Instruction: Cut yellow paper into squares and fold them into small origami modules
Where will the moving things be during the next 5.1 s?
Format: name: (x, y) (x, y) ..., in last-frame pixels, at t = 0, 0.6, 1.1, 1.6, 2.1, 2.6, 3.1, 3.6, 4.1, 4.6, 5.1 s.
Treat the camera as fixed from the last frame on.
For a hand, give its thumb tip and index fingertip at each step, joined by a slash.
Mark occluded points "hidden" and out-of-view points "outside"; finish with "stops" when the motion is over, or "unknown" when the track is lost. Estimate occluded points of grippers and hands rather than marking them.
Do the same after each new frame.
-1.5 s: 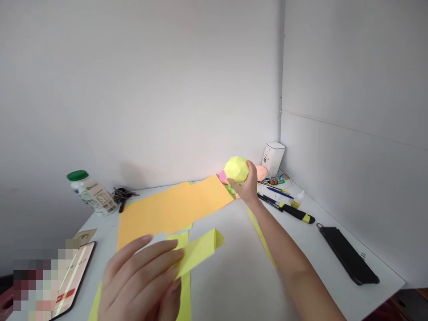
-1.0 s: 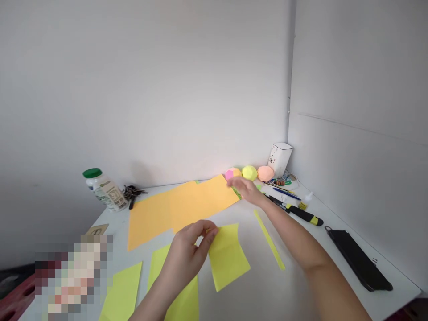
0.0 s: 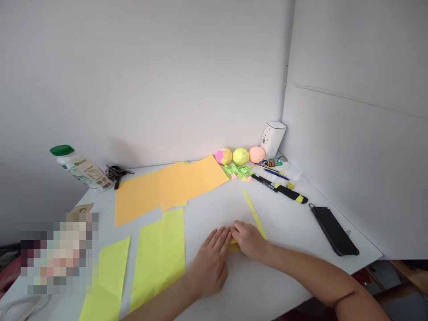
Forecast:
small folded yellow paper: (233, 242) (220, 238) (219, 235) (219, 234) (222, 236) (223, 233) (222, 235) (223, 234) (223, 234) (219, 234) (211, 233)
black and yellow utility knife: (284, 191) (283, 190) (278, 198) (246, 242) (247, 240) (245, 241) (244, 237) (242, 230) (238, 222) (261, 198) (272, 202)
left hand: (225, 260)/(233, 236) (209, 236)/(219, 232) (215, 243)/(222, 231) (213, 238)/(222, 231) (222, 244)/(224, 229) (221, 239)/(223, 223) (221, 239)/(223, 221) (221, 239)/(224, 221) (221, 240)/(224, 221) (217, 231)/(218, 215) (183, 244)/(180, 225)
right hand: (237, 236)/(232, 236) (287, 196)/(283, 190) (288, 210)/(277, 198) (267, 250)/(249, 241) (266, 252)/(249, 241) (261, 254)/(246, 242) (261, 247)/(245, 237) (258, 237)/(243, 230) (250, 228)/(236, 222) (271, 205)/(262, 197) (216, 254)/(207, 233)

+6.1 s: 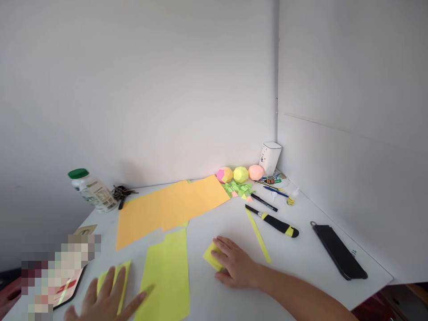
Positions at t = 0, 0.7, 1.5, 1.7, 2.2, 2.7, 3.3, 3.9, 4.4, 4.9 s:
large notched yellow sheet: (166, 275) (194, 282) (197, 256) (197, 266) stops
long creased yellow sheet: (114, 287) (216, 258) (217, 248) (219, 250) (219, 249) (220, 254) (221, 259) stops
orange paper sheet: (198, 201) (198, 201) (198, 201) (198, 201) (198, 201) (200, 197) (209, 207) (209, 207) (211, 205) (206, 207)
orange paper sheet: (146, 214) (146, 214) (146, 214) (146, 214) (146, 214) (146, 214) (155, 206) (154, 205) (151, 205) (148, 206)
left hand: (141, 284)/(132, 263) (206, 254)/(204, 241) (186, 235)/(187, 220) (198, 227)/(198, 207) (204, 214)/(204, 196) (198, 208)/(195, 198) (161, 206)/(154, 197) (156, 209)/(150, 202) (209, 213)/(210, 202) unknown
right hand: (217, 275)/(212, 252) (222, 266)/(216, 243) (215, 290)/(204, 260) stops

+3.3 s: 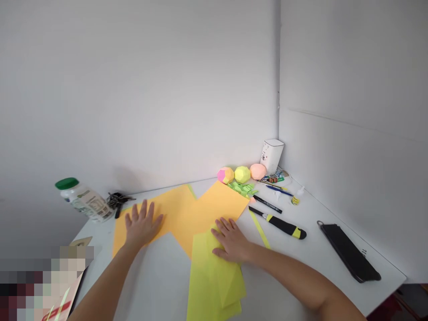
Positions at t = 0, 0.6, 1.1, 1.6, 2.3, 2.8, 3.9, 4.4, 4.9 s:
large notched yellow sheet: (203, 278) (202, 278) (202, 278) (202, 278) (201, 276) (199, 281) (196, 302) (151, 299) (150, 292)
long creased yellow sheet: (227, 269) (227, 270) (227, 270) (227, 270) (229, 261) (220, 264) (217, 266) (176, 274) (172, 269)
orange paper sheet: (213, 214) (213, 214) (214, 212) (208, 214) (208, 214) (208, 214) (208, 214) (174, 220) (173, 217)
orange paper sheet: (154, 215) (153, 213) (149, 215) (146, 217) (139, 220) stops
left hand: (160, 214)/(152, 204) (156, 217)/(149, 209) (212, 219)/(212, 206) unknown
right hand: (212, 251)/(212, 229) (212, 252)/(212, 230) (213, 251)/(212, 230) (212, 250)/(212, 229) (240, 174)/(242, 164) (230, 276)/(220, 250) (237, 266)/(233, 242) (238, 266)/(233, 248) (241, 245)/(239, 253)

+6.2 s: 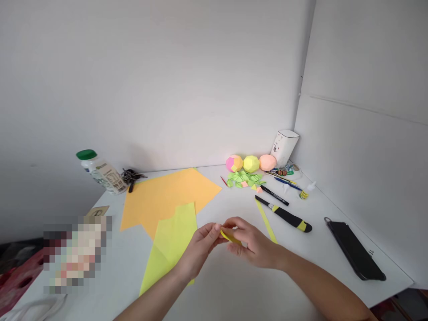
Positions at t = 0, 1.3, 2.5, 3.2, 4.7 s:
small folded yellow paper: (229, 237) (239, 253) stops
left hand: (221, 223)/(228, 235) (241, 243)/(239, 254) (241, 241)/(238, 250) stops
right hand: (230, 246)/(216, 234) (234, 234)/(244, 236) stops

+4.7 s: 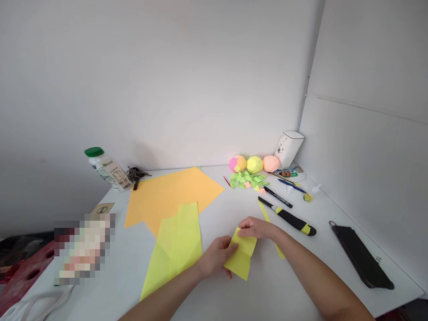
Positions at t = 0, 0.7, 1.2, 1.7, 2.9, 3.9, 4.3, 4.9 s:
small folded yellow paper: (241, 254) (243, 247) stops
long creased yellow sheet: (185, 241) (185, 241) (185, 241) (191, 250) (186, 243) stops
small green origami module: hidden hidden hidden hidden hidden hidden (255, 171) (243, 203)
left hand: (244, 243)/(240, 253) (197, 229)/(190, 207) (204, 216)/(199, 199) (204, 230)/(197, 213) (231, 199)/(230, 186) (248, 192)/(247, 185) (255, 170)/(256, 171) (229, 207)/(230, 212)

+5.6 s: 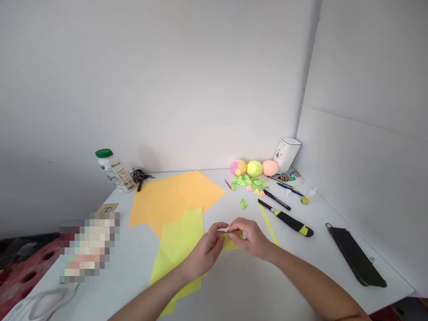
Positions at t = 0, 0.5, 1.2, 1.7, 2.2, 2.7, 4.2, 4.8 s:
small folded yellow paper: (231, 240) (228, 239) (236, 237) (227, 233) (236, 252) (233, 258) (238, 257) (238, 257)
black and yellow utility knife: (286, 218) (286, 218) (286, 218) (286, 218) (286, 218) (286, 218) (269, 263) (266, 251)
left hand: (226, 237)/(228, 228) (222, 236)/(220, 244) (220, 227)/(219, 234) (221, 224)/(234, 234) (230, 234)/(238, 239) (233, 250)/(230, 260) (244, 303)/(241, 254) (243, 312)/(242, 256)
right hand: (232, 234)/(230, 235) (239, 235)/(238, 238) (236, 227)/(239, 233) (226, 244)/(228, 243) (227, 243)/(239, 248) (263, 225)/(260, 227) (287, 274)/(272, 264) (282, 256)/(269, 252)

